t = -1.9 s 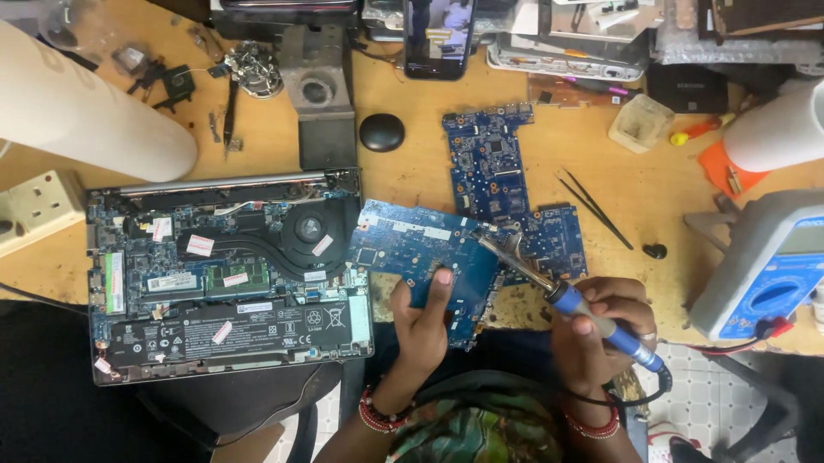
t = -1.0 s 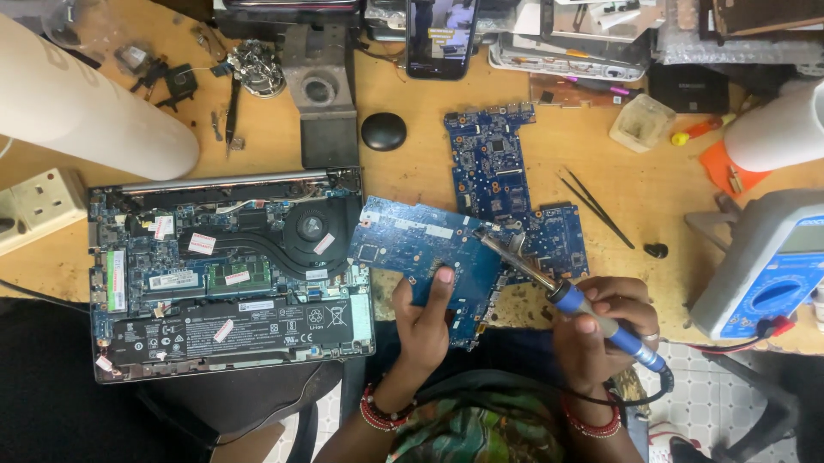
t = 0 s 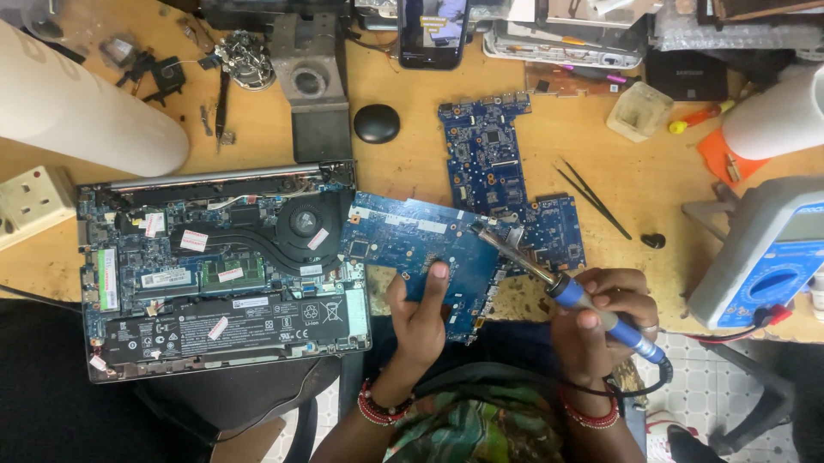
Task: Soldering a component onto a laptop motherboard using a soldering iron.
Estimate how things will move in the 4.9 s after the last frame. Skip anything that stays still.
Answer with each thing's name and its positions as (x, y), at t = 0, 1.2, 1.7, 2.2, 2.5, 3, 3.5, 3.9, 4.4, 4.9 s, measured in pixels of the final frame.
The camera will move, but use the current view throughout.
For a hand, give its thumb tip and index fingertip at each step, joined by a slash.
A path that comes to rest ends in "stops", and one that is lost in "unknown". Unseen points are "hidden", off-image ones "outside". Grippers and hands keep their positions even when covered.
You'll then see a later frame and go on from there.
left hand: (439, 272)/(442, 269) (442, 273)/(447, 269) (455, 260)/(434, 304) (458, 259)/(438, 300) (458, 261)/(444, 298) (454, 261)/(444, 291) (454, 258)/(435, 301) stops
right hand: (590, 316)/(602, 307) (596, 316)/(610, 303) (606, 314)/(619, 306) (599, 319)/(614, 307) stops

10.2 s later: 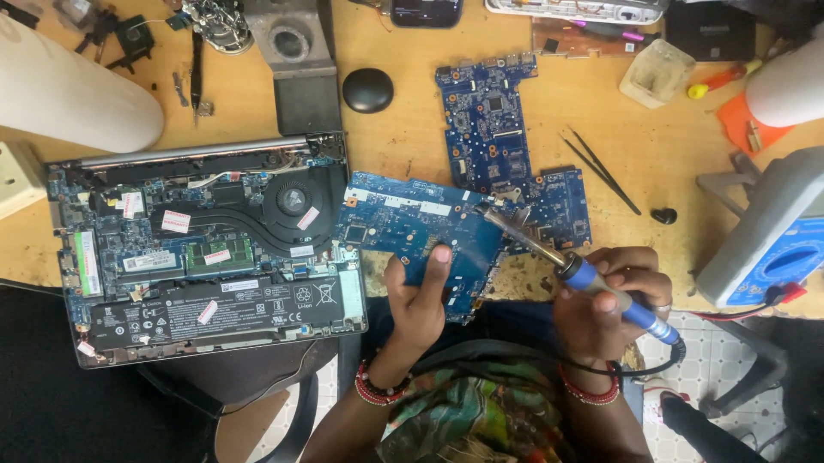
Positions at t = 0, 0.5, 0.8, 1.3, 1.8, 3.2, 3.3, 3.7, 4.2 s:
teal-blue laptop motherboard with white strip: (429, 234) (426, 233) (421, 230) (407, 265) (416, 277) (410, 220) (413, 212) (420, 223) (424, 222)
blue and grey soldering iron: (582, 275) (587, 274) (623, 257) (628, 247) (626, 247) (623, 250) (624, 250) (573, 280) (560, 277)
left hand: (448, 248)/(440, 286) (445, 248)/(434, 288) (424, 244)/(427, 275) (411, 294)/(410, 260) (418, 312)/(389, 249) (417, 245)/(423, 250) (420, 234)/(425, 235) (436, 239)/(432, 242) (442, 240)/(439, 240)
right hand: (611, 296)/(624, 286) (604, 296)/(619, 282) (665, 284)/(662, 268) (660, 279)/(660, 253) (657, 281)/(658, 255) (656, 279)/(652, 256) (653, 283)/(653, 256) (596, 320)/(608, 294) (577, 315)/(593, 293)

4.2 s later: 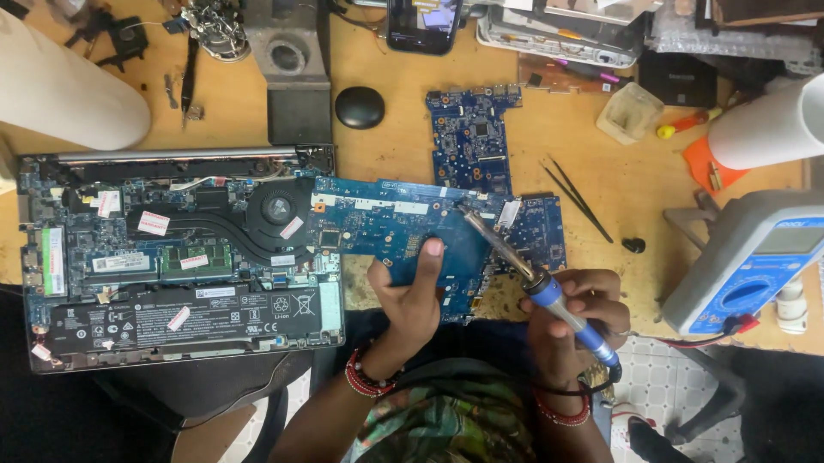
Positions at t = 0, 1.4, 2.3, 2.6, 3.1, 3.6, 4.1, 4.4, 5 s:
blue and grey soldering iron: (546, 292) (548, 290) (582, 277) (573, 275) (578, 283) (573, 289) stops
left hand: (434, 251)/(431, 251) (435, 246)/(432, 261) (439, 242)/(437, 256) (439, 241)/(436, 251) (439, 241)/(440, 257) (427, 242)/(430, 272) (434, 240)/(433, 276) stops
right hand: (562, 329)/(575, 308) (561, 325)/(578, 305) (587, 305)/(616, 301) (586, 308)/(609, 296) (596, 316)/(614, 300) (593, 318)/(610, 303) stops

